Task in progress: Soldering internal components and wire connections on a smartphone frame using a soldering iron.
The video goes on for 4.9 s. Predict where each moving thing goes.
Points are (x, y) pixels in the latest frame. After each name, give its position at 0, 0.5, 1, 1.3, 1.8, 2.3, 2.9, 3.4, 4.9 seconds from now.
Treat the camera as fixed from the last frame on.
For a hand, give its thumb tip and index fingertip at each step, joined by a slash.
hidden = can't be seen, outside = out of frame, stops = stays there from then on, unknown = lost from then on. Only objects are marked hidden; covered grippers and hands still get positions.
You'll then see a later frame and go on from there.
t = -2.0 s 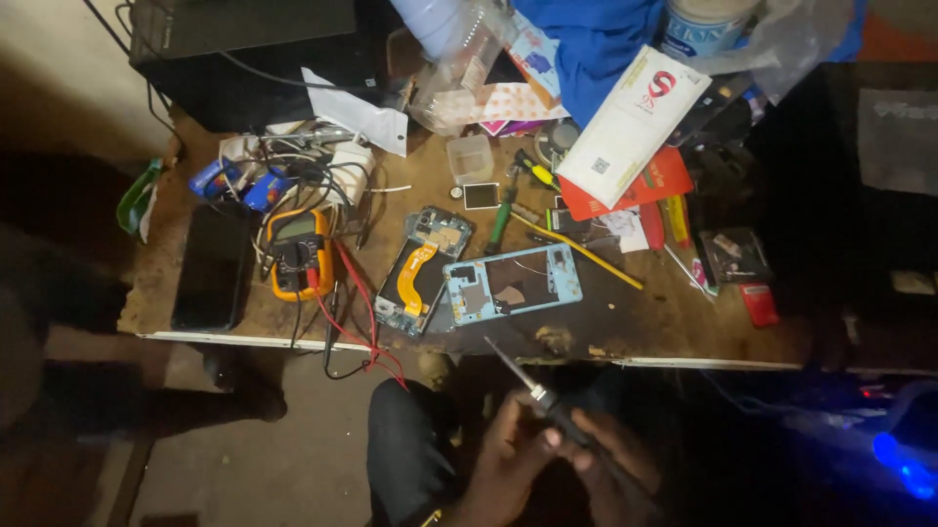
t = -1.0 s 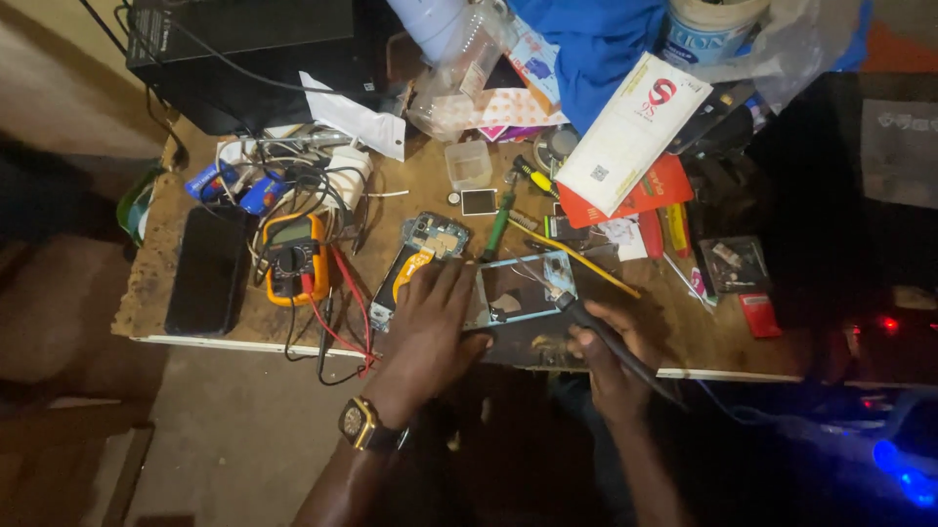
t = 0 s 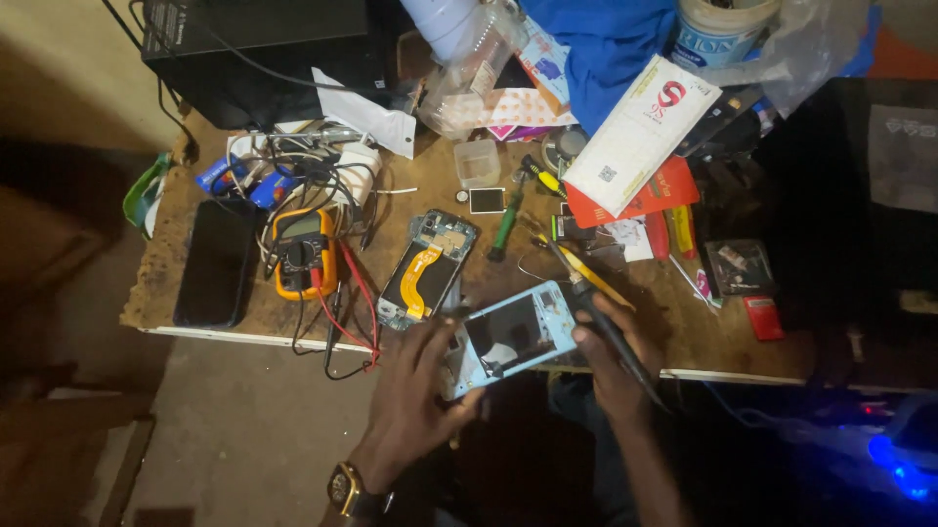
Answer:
light blue smartphone frame: (507, 338) (507, 324) (507, 325) (498, 337) (511, 366) (514, 343) (524, 361) (510, 371) (512, 373)
black-handled soldering iron: (592, 307) (597, 305) (601, 305) (602, 305) (592, 311) (585, 311) (581, 311) (609, 372) (570, 395)
left hand: (482, 395)/(455, 320) (470, 369)/(415, 312) (469, 361)/(467, 341) (444, 352)/(457, 350) (479, 348)/(478, 339) (488, 330)/(497, 308) (515, 335)/(529, 338) (509, 337)/(522, 340) (518, 344)/(527, 345)
right hand: (577, 331)/(594, 299) (582, 329)/(605, 296) (582, 331)/(610, 299) (590, 328)/(611, 295) (575, 335)/(591, 305) (564, 340)/(587, 304) (562, 342)/(586, 306) (615, 410)/(624, 374) (570, 421)/(573, 396)

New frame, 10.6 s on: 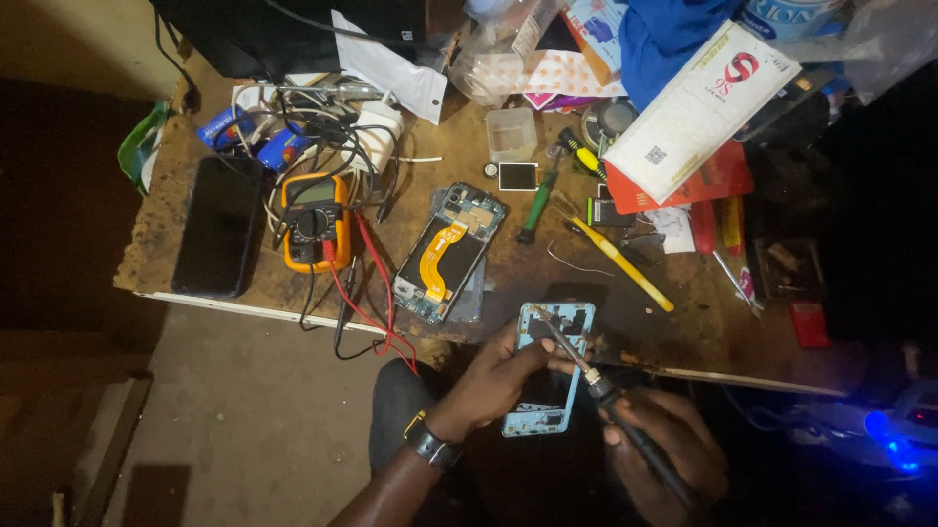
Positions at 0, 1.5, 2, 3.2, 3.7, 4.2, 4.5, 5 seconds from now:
light blue smartphone frame: (548, 369) (546, 371) (557, 331) (610, 315) (628, 314) stops
black-handled soldering iron: (611, 403) (665, 332) (686, 304) (680, 305) (687, 302) (716, 297) (714, 287) (722, 290)
left hand: (555, 342)/(564, 348) (547, 341)/(553, 331) (547, 286)/(544, 264) (583, 367)/(589, 381) (603, 283)/(620, 255) (589, 280)/(602, 261) (581, 288)/(588, 281) (583, 260)/(580, 262)
right hand: (611, 434)/(617, 409) (662, 359)/(673, 326) (685, 315)/(692, 292) (679, 318)/(684, 293) (688, 314)/(691, 291) (724, 305)/(736, 289) (721, 303)/(736, 287) (733, 303)/(743, 286)

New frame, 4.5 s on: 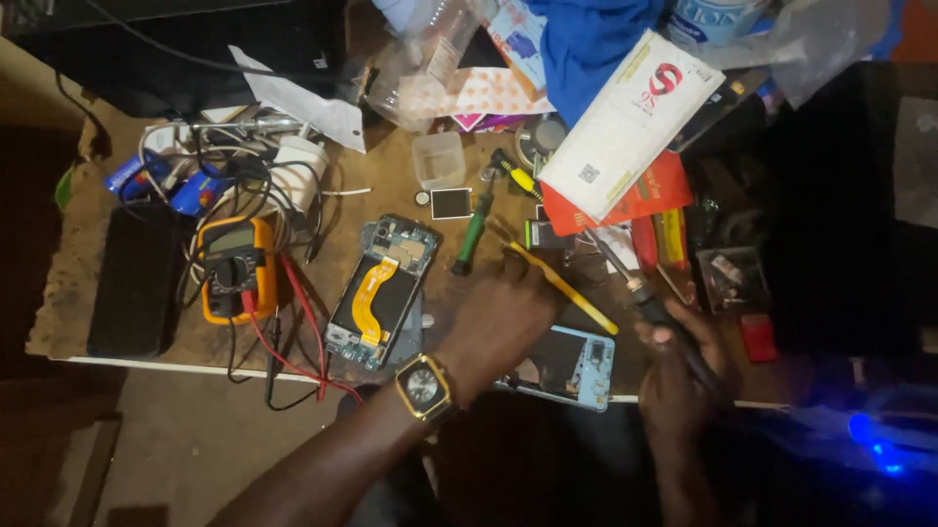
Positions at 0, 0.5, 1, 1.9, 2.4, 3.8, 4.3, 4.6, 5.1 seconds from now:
light blue smartphone frame: (545, 363) (545, 363) (545, 363) (525, 360) (529, 357) (534, 331) stops
black-handled soldering iron: (654, 309) (662, 312) (665, 312) (606, 337) (606, 349) (614, 362) (609, 393) (609, 407) (608, 409)
thin piece of solder wire: hidden hidden hidden (446, 360) (463, 385) (445, 399) (451, 378) stops
left hand: (523, 316)/(530, 307) (524, 285)/(523, 287) (520, 270)/(512, 267) (449, 359)/(455, 338) (479, 392)/(484, 383) (463, 392)/(465, 388) (446, 383)/(444, 382) (451, 388)/(446, 384) (446, 386)/(439, 389)
right hand: (660, 326)/(676, 307) (672, 326)/(683, 306) (671, 328)/(689, 307) (598, 355)/(611, 331) (603, 378)/(613, 352) (626, 387)/(629, 356) (626, 410)/(621, 388) (621, 426)/(618, 403) (618, 416)/(616, 397)

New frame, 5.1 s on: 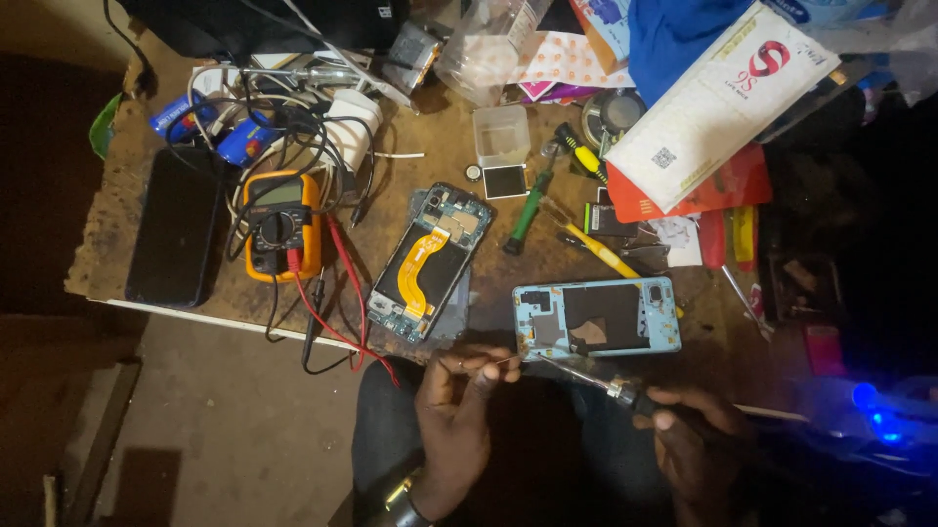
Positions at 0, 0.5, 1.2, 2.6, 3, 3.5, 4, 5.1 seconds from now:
light blue smartphone frame: (596, 319) (596, 319) (596, 319) (596, 319) (595, 317) (579, 325) (568, 321) (560, 366)
black-handled soldering iron: (649, 405) (647, 404) (646, 404) (666, 394) (659, 386) (661, 384) (666, 379) (672, 378)
thin piece of solder wire: (495, 362) (494, 361) (495, 362) (503, 255) stops
left hand: (493, 368)/(486, 370) (491, 366)/(485, 367) (491, 368)/(486, 367) (523, 374)/(509, 271) (524, 373)/(524, 284) (509, 381)/(502, 274) (501, 339)/(502, 289) (523, 339)/(517, 310)
right hand: (661, 414)/(658, 394) (659, 412)/(655, 394) (659, 413)/(654, 394) (690, 402)/(680, 386) (675, 397)/(667, 373) (679, 409)/(673, 378) (678, 403)/(677, 370) (687, 401)/(680, 370)

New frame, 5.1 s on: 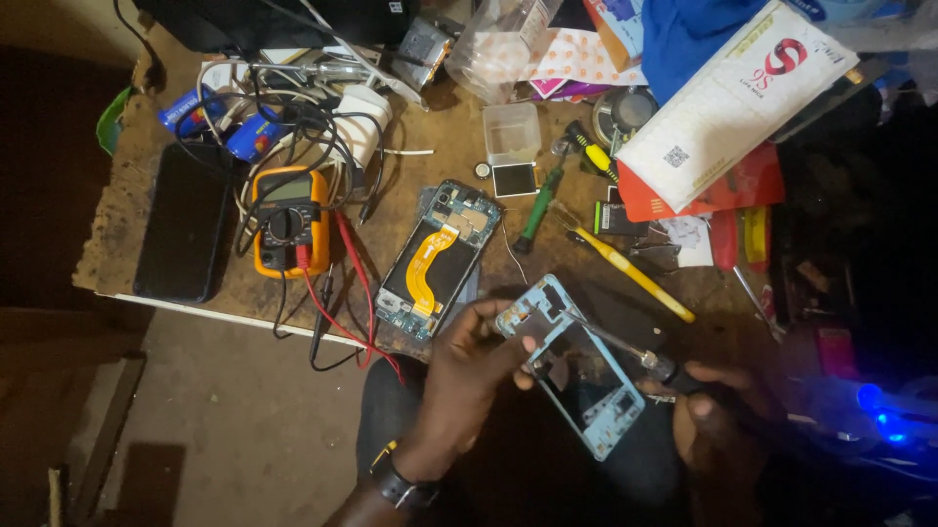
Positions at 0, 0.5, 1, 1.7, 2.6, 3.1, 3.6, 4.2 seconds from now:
light blue smartphone frame: (570, 367) (566, 386) (560, 396) stops
black-handled soldering iron: (682, 381) (669, 380) (663, 392) (659, 390) (670, 390) (662, 391) stops
left hand: (532, 340)/(525, 311) (539, 350)/(544, 337) (540, 354)/(548, 345) (544, 354)/(549, 343) (543, 359)/(547, 342) (543, 357)/(549, 351) stops
right hand: (697, 404)/(689, 372) (682, 401)/(682, 380) (672, 407)/(676, 387) (664, 407)/(673, 389) (681, 409)/(680, 386) (670, 404)/(677, 385) stops

